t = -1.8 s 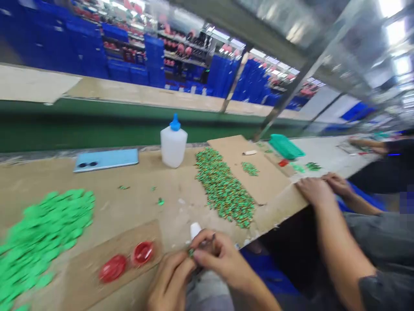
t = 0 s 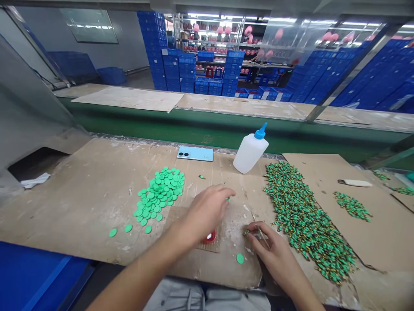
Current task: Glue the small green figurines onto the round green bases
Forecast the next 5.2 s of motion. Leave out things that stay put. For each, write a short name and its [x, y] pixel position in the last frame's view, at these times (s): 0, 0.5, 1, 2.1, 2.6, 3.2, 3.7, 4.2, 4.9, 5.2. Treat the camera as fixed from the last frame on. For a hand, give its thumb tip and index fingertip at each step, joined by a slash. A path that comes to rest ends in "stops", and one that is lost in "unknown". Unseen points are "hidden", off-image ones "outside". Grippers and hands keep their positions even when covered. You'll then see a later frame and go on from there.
green figurine mounted on round base: [228, 200] [230, 207] [237, 233] [225, 271] [222, 272] [223, 285] [226, 283] [226, 278] [227, 280] [230, 282]
round green base: [240, 258] [240, 258] [240, 258] [242, 258] [239, 261] [239, 273] [233, 273] [232, 271] [233, 273] [240, 276]
thin wooden glue brush: [261, 236] [266, 236] [268, 239] hidden hidden [266, 274] [264, 275] [261, 275] [261, 282] [271, 284]
left hand: [223, 206]/[235, 201] [230, 208]/[236, 210] [236, 234]/[242, 238] [228, 274]/[233, 267] [227, 278]/[226, 264] [229, 284]/[226, 272] [231, 281]/[230, 271] [232, 283]/[232, 266] [232, 283]/[234, 265] [235, 290]/[236, 268]
right hand: [247, 233]/[246, 233] [253, 232]/[251, 233] [253, 234]/[252, 233] [249, 263]/[238, 255] [243, 266]/[236, 262] [240, 274]/[238, 273] [237, 276]/[234, 277] [233, 279]/[229, 273] [235, 281]/[233, 271] [242, 284]/[242, 273]

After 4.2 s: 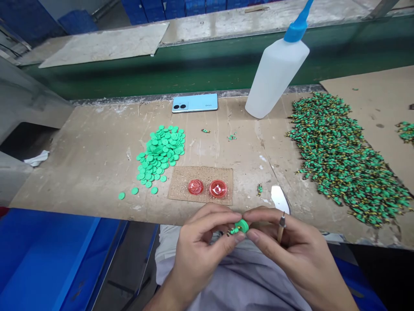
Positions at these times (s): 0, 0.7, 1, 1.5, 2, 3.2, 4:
green figurine mounted on round base: [237, 228] [239, 230] [243, 231] [247, 228] [249, 229] [253, 226] [246, 217]
round green base: [245, 225] [246, 227] [255, 229] [255, 230] [256, 233] [265, 231] hidden
thin wooden glue brush: [281, 226] [283, 235] [296, 237] [295, 235] [298, 237] [312, 245] hidden
left hand: [245, 235]/[244, 220] [245, 235]/[247, 219] [248, 241]/[249, 223] [250, 240]/[248, 222] [250, 241]/[246, 221] [246, 235]/[244, 223] [239, 222]/[245, 218]
right hand: [246, 231]/[241, 226] [248, 233]/[245, 225] [256, 235]/[257, 227] [258, 234]/[259, 225] [260, 239]/[262, 229] [269, 236]/[269, 227] [253, 229]/[248, 217]

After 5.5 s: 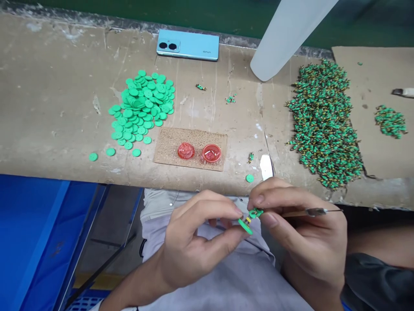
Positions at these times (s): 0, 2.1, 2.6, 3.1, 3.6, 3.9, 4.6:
green figurine mounted on round base: [249, 221] [223, 181] stops
thin wooden glue brush: [307, 213] hidden hidden [361, 139] [350, 184] [372, 203] outside
small green figurine: [251, 157] hidden [268, 150] hidden hidden hidden hidden

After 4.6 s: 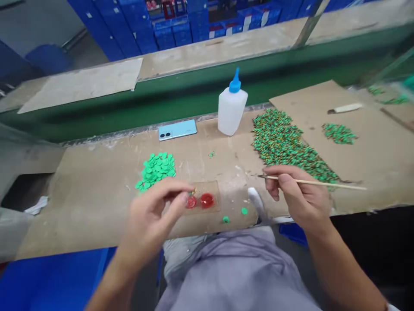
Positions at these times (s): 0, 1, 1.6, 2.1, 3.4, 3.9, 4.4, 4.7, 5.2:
thin wooden glue brush: [310, 182] [218, 191] [234, 182] [230, 189] [240, 196] [257, 197] [285, 206] [283, 210] [281, 210]
left hand: [188, 196]/[196, 195] [201, 221]/[208, 213] [200, 218]/[207, 211] [203, 217]/[209, 211] [203, 216]/[208, 210] [197, 223]/[205, 216] [247, 234]/[250, 224] [245, 231]/[247, 216] [245, 231]/[247, 215]
right hand: [278, 175]/[264, 173] [204, 196]/[210, 202] [215, 186]/[220, 192] [219, 192]/[220, 193] [231, 200]/[224, 203] [248, 201]/[241, 203] [271, 209]/[264, 207] [264, 213]/[258, 210] [263, 214]/[257, 211]

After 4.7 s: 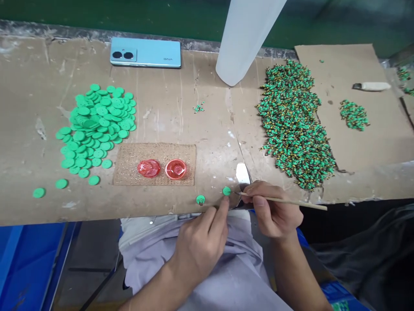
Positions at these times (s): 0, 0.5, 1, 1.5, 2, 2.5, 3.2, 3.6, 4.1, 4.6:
thin wooden glue brush: [283, 200] [279, 200] [277, 200] [262, 196] [266, 191] [272, 190] [266, 188] [264, 189] [253, 194] [260, 205]
left hand: [221, 216]/[228, 199] [222, 217]/[228, 198] [222, 216]/[228, 198] [221, 216]/[228, 199] [220, 215]/[227, 196] [214, 221]/[224, 194] [214, 220]/[225, 195] [216, 217]/[225, 196] [214, 219]/[224, 200] [213, 220]/[223, 206]
right hand: [253, 199]/[248, 196] [251, 199]/[245, 196] [248, 200]/[243, 197] [241, 197]/[233, 198] [243, 192]/[236, 195] [245, 190]/[242, 194] [242, 190]/[238, 195] [240, 191]/[237, 196] [232, 194]/[234, 205] [230, 195]/[233, 205]

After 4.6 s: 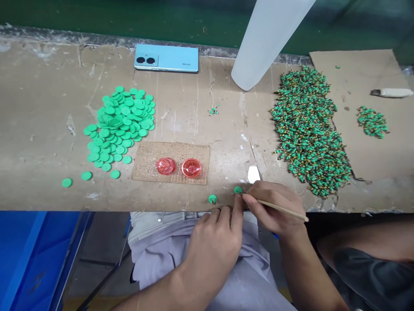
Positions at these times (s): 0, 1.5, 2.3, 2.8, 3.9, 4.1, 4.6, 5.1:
thin wooden glue brush: [275, 206] [324, 197] [300, 194] [296, 195] [303, 179] [302, 180] [304, 182] [305, 182]
small green figurine: hidden hidden [243, 224] hidden hidden hidden [245, 185] [244, 186]
left hand: [224, 220]/[234, 206] [222, 220]/[237, 196] [244, 227]/[254, 225] [226, 206]/[228, 205] [236, 194]/[246, 192] [233, 193]/[248, 190] stops
right hand: [244, 196]/[247, 206] [278, 186]/[269, 182] [279, 185]/[281, 171] [273, 187]/[274, 173] [298, 178]/[303, 161] stops

